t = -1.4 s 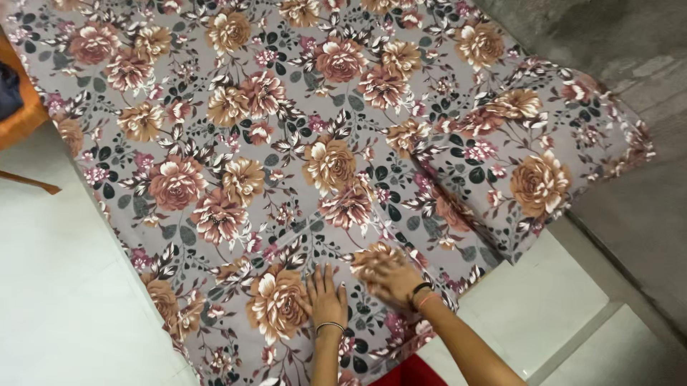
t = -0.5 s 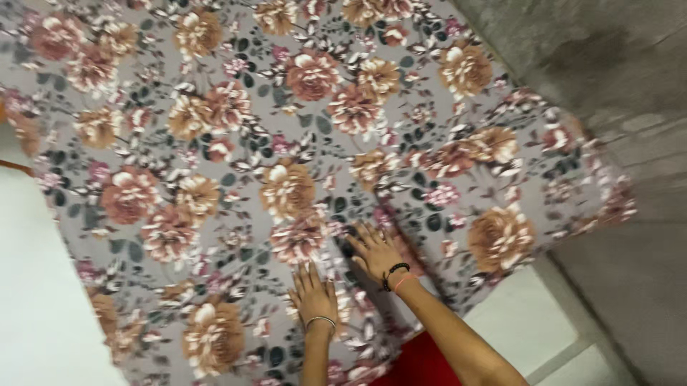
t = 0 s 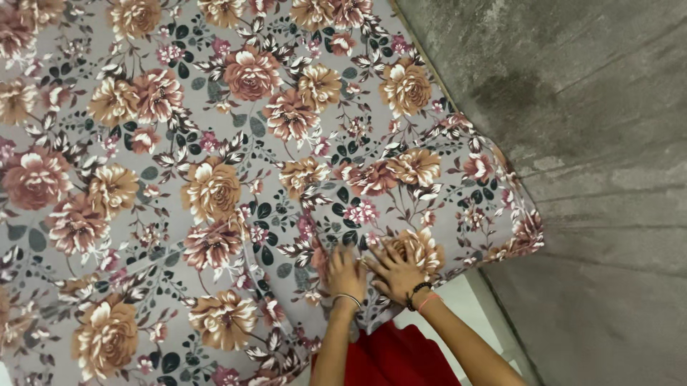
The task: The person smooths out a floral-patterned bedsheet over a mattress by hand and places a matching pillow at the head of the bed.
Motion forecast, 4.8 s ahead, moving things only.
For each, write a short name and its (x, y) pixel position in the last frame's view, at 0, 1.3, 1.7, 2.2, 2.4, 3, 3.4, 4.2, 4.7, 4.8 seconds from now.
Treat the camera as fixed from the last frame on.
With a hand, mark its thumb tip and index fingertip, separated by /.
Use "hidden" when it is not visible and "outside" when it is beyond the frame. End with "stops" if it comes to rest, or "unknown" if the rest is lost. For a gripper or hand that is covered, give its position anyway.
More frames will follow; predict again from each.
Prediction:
grey floral pillow: (416, 214) (412, 217) (389, 214) (369, 174) (367, 167) (365, 146) (361, 152) (371, 148) (380, 154) (380, 157)
left hand: (362, 263)/(348, 242) (355, 186)/(340, 173) (357, 198)/(340, 182) (327, 210)/(303, 220) (313, 216)/(310, 227) (325, 225)/(326, 228) (319, 240)/(320, 244) (328, 225)/(332, 227) (371, 204)/(363, 192) (388, 202)/(388, 183)
right hand: (375, 279)/(369, 253) (409, 156)/(399, 141) (406, 165)/(396, 148) (407, 176)/(393, 161) (416, 170)/(400, 153) (415, 162)/(397, 144) (415, 170)/(395, 152) (419, 177)/(400, 152) (430, 186)/(409, 172) (441, 187)/(417, 181)

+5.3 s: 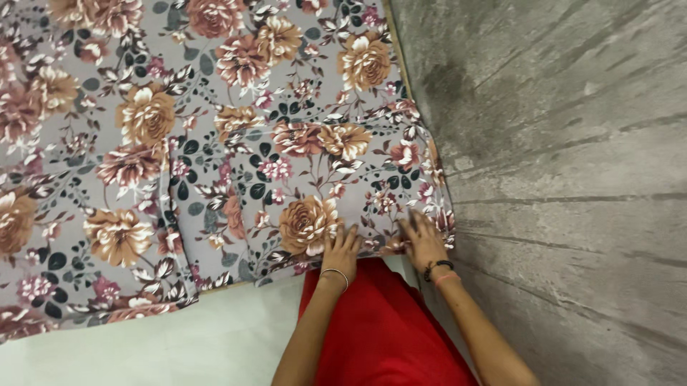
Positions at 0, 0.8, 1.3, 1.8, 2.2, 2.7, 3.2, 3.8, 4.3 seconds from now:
grey floral pillow: (340, 191) (362, 168) (357, 156) (361, 144) (364, 149) (367, 139) (351, 149) (345, 179) (326, 201)
left hand: (349, 257)/(356, 236) (364, 190)/(358, 163) (373, 143)/(359, 122) (375, 119)/(364, 103) (378, 121)/(367, 103) (373, 120)/(364, 104) (338, 144)/(325, 124) (342, 203)/(329, 177) (320, 235)/(309, 209)
right hand: (410, 246)/(406, 219) (409, 173)/(409, 154) (412, 127)/(416, 108) (412, 96)/(417, 83) (418, 84)/(415, 81) (396, 118)/(394, 114) (398, 122)/(400, 102) (410, 181)/(423, 158) (399, 219)/(410, 192)

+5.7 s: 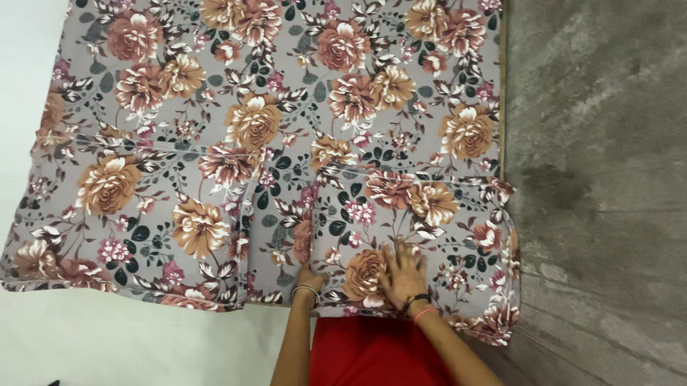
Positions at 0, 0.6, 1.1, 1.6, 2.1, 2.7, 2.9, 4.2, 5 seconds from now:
grey floral pillow: (410, 249) (398, 215) (407, 208) (408, 197) (401, 204) (412, 214) (406, 203) (394, 199) (386, 190)
left hand: (329, 272)/(318, 259) (335, 196)/(324, 185) (342, 157)/(340, 156) (344, 151)/(338, 139) (353, 186)/(349, 165) (353, 224)/(355, 203) (351, 232)/(358, 209) (329, 243)/(311, 222) (290, 245)/(291, 246)
right hand: (381, 274)/(386, 246) (351, 225)/(351, 203) (363, 204)/(369, 183) (365, 202)/(371, 183) (403, 225)/(411, 205) (435, 248)/(442, 229) (452, 242)/(466, 225) (416, 252)/(424, 228) (372, 243)/(367, 223)

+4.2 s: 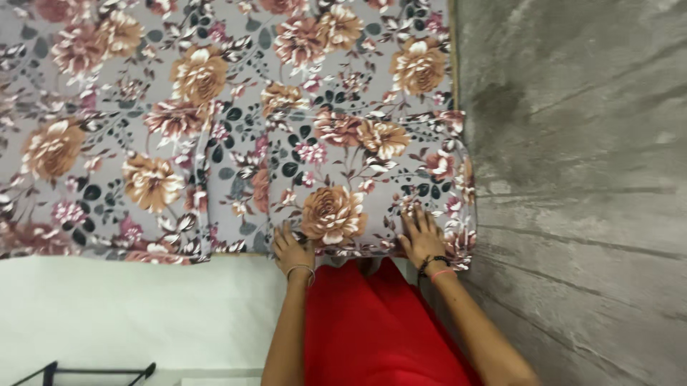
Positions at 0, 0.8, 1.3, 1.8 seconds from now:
grey floral pillow: (368, 187) (359, 178) (371, 189) (364, 206)
left hand: (309, 243)/(286, 225) (268, 251)/(270, 252) (259, 257)/(255, 246) (196, 283)/(189, 251)
right hand: (401, 237)/(405, 211) (353, 237)/(345, 216) (318, 247)/(314, 223) (265, 275)/(259, 248)

